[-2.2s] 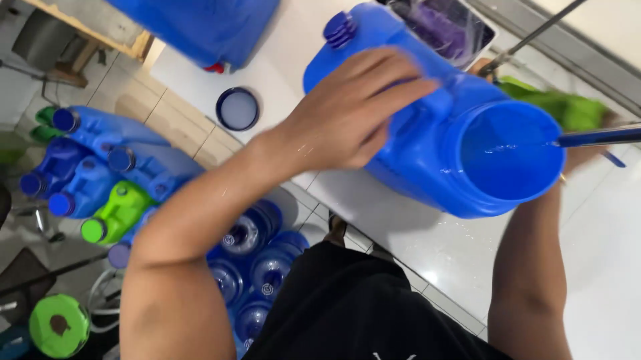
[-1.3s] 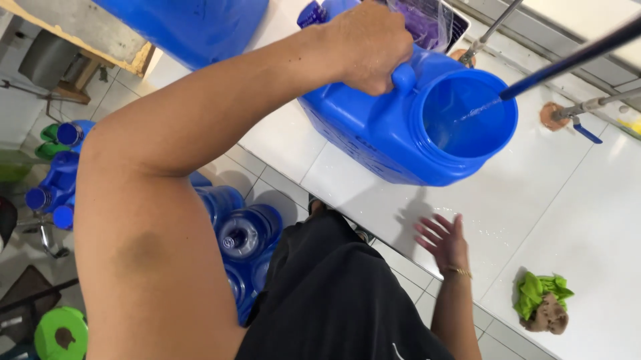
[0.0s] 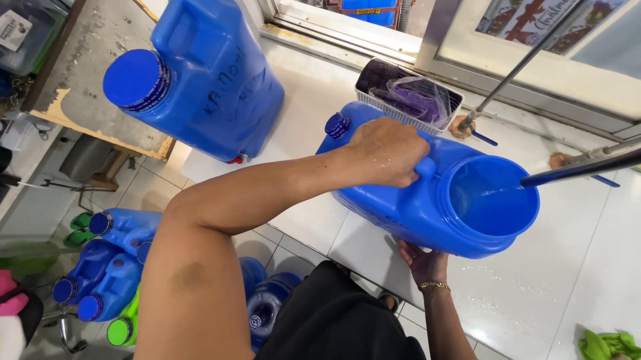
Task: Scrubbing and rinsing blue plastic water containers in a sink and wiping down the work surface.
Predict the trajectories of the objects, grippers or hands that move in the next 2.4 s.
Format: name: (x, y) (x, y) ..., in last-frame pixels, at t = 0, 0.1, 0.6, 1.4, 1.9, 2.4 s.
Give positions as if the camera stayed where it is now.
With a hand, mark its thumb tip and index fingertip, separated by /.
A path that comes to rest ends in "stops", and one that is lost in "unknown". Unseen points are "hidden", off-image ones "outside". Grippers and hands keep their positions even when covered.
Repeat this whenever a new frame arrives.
blue plastic water jug with open wide mouth: (421, 185) (422, 186) (415, 183) (370, 151) (324, 137) (301, 139)
lime green cloth: (611, 345) (611, 345) (611, 345) (611, 345) (618, 345) (437, 212)
brown rag: outside outside outside outside outside (458, 219)
left hand: (412, 175)/(406, 163) (412, 174)/(406, 163) (408, 175)/(399, 164) (343, 139)/(334, 127) (240, 121)/(225, 127) (225, 147)/(204, 162)
right hand: (442, 234)/(429, 234) (440, 234)/(425, 234) (434, 237)/(418, 235) (449, 234)/(448, 231) (585, 350)/(601, 345) (448, 265)/(450, 266)

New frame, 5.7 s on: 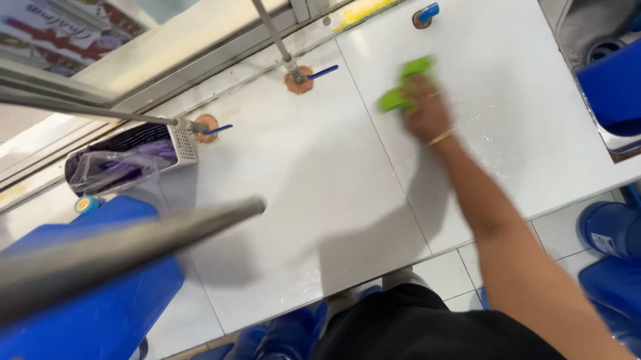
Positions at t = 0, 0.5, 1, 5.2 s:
lime green cloth: (406, 85) (572, 42) (475, 67) (527, 99)
brown rag: hidden (558, 81) (466, 100) hidden
right hand: (406, 103)/(402, 77) (552, 44)/(584, 31) (467, 61)/(467, 79) (504, 121)/(524, 100)

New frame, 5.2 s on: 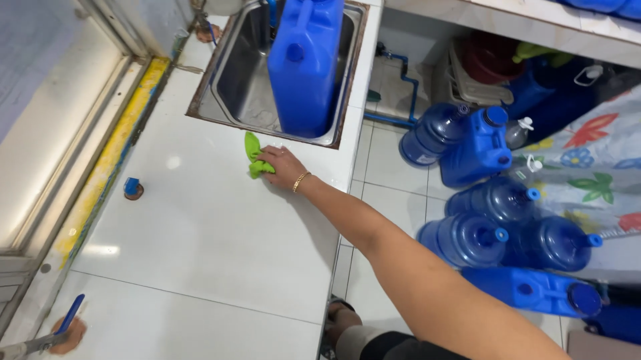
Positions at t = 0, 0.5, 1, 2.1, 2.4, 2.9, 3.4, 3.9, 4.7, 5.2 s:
lime green cloth: (255, 157) (230, 260) (260, 188) (257, 202) (240, 80) (224, 63) (208, 45) (212, 270) outside outside
brown rag: hidden hidden hidden (282, 202) (269, 173) (243, 114) (209, 38) (211, 192) outside outside
right hand: (260, 178)/(255, 158) (247, 275)/(230, 259) (275, 196)/(263, 183) (281, 223)/(269, 195) (255, 104)/(227, 85) (236, 64)/(218, 53) (224, 59)/(223, 52) (192, 190)/(212, 187) outside outside

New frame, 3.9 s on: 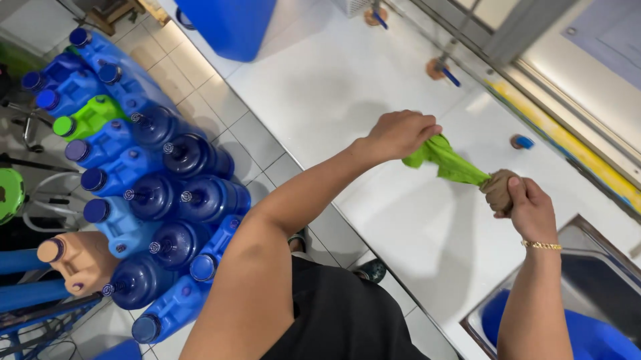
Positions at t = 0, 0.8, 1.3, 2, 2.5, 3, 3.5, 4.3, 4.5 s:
blue plastic water jug with open wide mouth: (228, 25) (228, 25) outside outside outside outside outside outside outside
lime green cloth: (446, 160) outside (317, 65) (304, 11) outside outside (281, 52) outside outside
brown rag: (500, 191) (350, 74) (299, 90) (303, 58) outside (228, 13) (276, 81) outside outside
left hand: (438, 127)/(426, 135) (313, 43)/(313, 49) outside outside outside outside outside outside outside
right hand: (512, 178)/(504, 194) (362, 65)/(373, 57) (302, 108)/(319, 95) (316, 65)/(329, 51) outside (219, 24)/(220, 16) (278, 101)/(284, 84) outside outside

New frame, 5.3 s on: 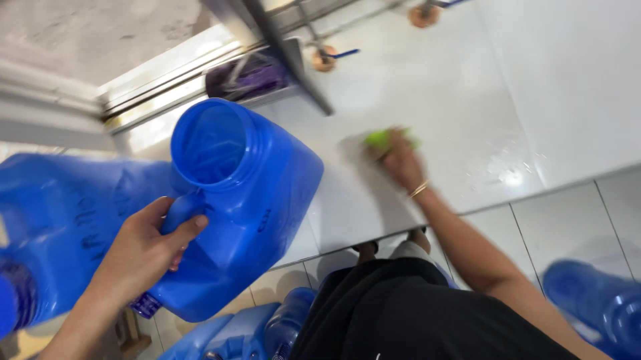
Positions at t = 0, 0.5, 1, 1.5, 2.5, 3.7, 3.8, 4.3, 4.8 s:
blue plastic water jug with open wide mouth: (235, 205) (256, 164) (269, 158) (288, 150) (292, 147) (299, 152) stops
lime green cloth: (387, 139) (509, 139) (363, 60) (497, 25) (531, 18) (574, 179) (598, 181) outside outside
brown rag: (376, 153) (486, 155) (349, 88) (470, 51) (510, 45) (573, 189) (585, 197) hidden hidden
blue valve lever: (345, 54) (345, 54) (345, 54) (345, 54) (327, 53) (332, 54) (332, 54) (332, 54) hidden
left hand: (204, 216)/(180, 235) (224, 162)/(216, 162) (238, 167)/(224, 164) (266, 143)/(247, 135) (268, 145)/(252, 130) (510, 141)/(480, 141) (501, 137)/(488, 142) outside outside
right hand: (384, 153)/(387, 132) (501, 163)/(503, 139) (343, 105)/(336, 90) (499, 52)/(508, 39) (343, 45)/(338, 41) (517, 171)/(505, 131) (540, 173)/(542, 128) outside outside

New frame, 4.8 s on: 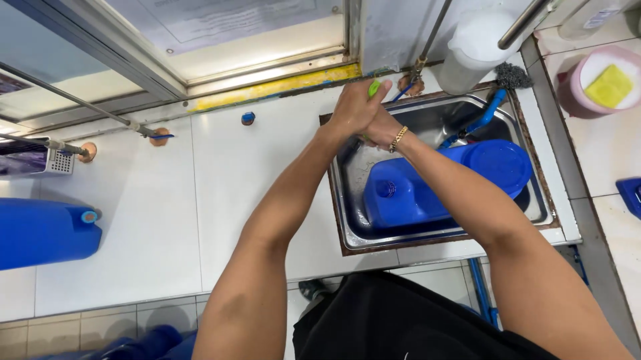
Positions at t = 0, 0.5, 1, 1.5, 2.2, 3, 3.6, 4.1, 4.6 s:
lime green cloth: (375, 88) (379, 77) (298, 92) (246, 178) (247, 208) (295, 165) (314, 170) (343, 188) (364, 160)
brown rag: hidden hidden (355, 117) (355, 110) (298, 139) (337, 173) (365, 197) (372, 219) hidden
left hand: (387, 84)/(372, 101) (353, 53)/(366, 58) (293, 81)/(278, 50) (246, 141)/(244, 124) (242, 147)/(250, 140) (317, 162)/(289, 139) (316, 142)/(309, 122) (341, 190)/(354, 185) (372, 127)/(375, 117)
right hand: (344, 124)/(349, 108) (382, 88)/(372, 81) (368, 111)/(362, 98) (358, 91)/(358, 85) (304, 95)/(308, 95) (311, 112)/(309, 81) (341, 158)/(334, 154) (355, 174)/(336, 155) (368, 162)/(386, 153)

